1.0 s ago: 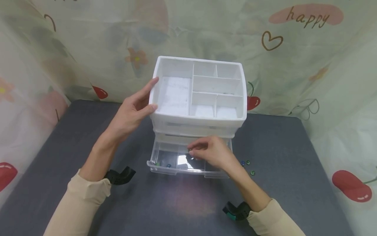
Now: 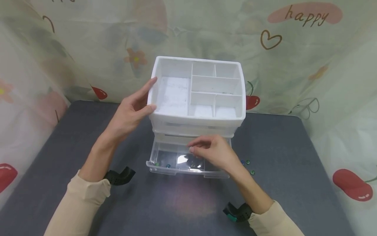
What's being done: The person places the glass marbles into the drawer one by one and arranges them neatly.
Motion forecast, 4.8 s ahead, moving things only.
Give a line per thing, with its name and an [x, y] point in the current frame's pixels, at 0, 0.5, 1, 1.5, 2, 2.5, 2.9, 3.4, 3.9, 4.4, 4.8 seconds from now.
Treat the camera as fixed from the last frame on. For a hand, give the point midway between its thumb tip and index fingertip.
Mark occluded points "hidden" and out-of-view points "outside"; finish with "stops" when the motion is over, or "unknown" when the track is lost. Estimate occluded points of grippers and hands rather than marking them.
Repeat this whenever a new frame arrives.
right hand: [190, 148] [203, 143] [221, 144] [234, 148] [247, 156] [253, 161] [253, 166] [251, 171] [249, 170] [251, 167] [250, 165]

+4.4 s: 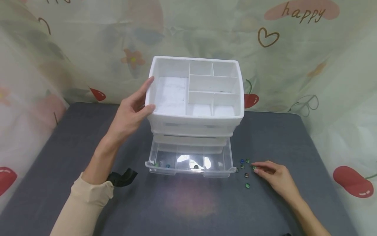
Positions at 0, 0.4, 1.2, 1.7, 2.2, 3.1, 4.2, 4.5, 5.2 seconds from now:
green glass marble: [254, 168] [253, 166] [244, 160] [236, 154] [229, 150] [209, 147] [187, 149] [186, 151] [181, 166]
right hand: [251, 165] [249, 163] [242, 159] [234, 154] [228, 150] [208, 147] [187, 150] stops

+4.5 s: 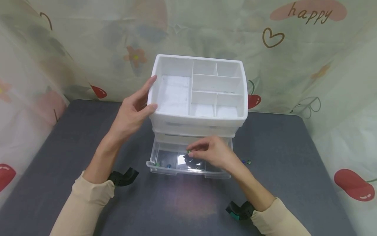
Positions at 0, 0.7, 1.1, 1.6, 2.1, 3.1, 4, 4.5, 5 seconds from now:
green glass marble: [188, 151] [184, 167] stops
right hand: [188, 152] [189, 152] [192, 149] [208, 146] [226, 145] [245, 152] [248, 158] [245, 159] [246, 156]

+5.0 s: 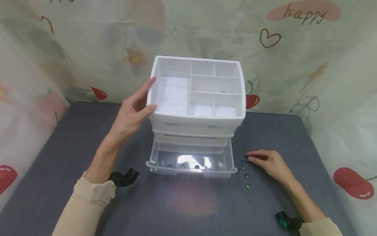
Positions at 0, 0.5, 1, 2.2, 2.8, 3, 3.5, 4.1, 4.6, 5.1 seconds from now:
dark green glass marble: [247, 157] [247, 154] [242, 150] [220, 143] [206, 142] [200, 142] [196, 144] [190, 147] [187, 155] [192, 161]
right hand: [245, 155] [243, 153] [239, 150] [220, 144] [206, 143] [201, 144] [195, 145] [190, 147] [191, 148] [195, 145]

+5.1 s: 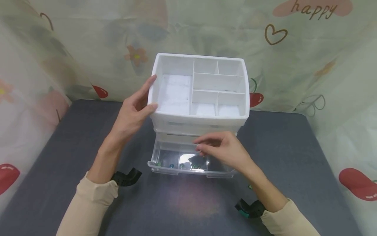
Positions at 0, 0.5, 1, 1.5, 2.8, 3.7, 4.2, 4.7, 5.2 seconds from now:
dark green glass marble: [193, 161] [198, 167] stops
bright green glass marble: [250, 187] [250, 187] [250, 187] [250, 187] [250, 187] [251, 186] [250, 184] [246, 178] [244, 167]
right hand: [197, 145] [213, 141] [227, 142] [239, 148] [248, 176] [246, 183] [245, 181] [242, 175] [240, 165]

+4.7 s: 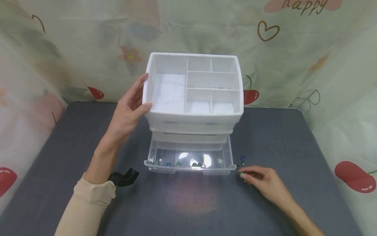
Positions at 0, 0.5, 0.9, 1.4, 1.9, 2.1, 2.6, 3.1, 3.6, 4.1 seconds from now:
bright green glass marble: [242, 174] [239, 164] [239, 156] [234, 150] [224, 147] [221, 145] [209, 143] [195, 143] [188, 144] [186, 148]
right hand: [239, 172] [237, 162] [237, 155] [232, 150] [224, 147] [221, 145] [209, 144] [196, 143] [187, 145] [186, 149]

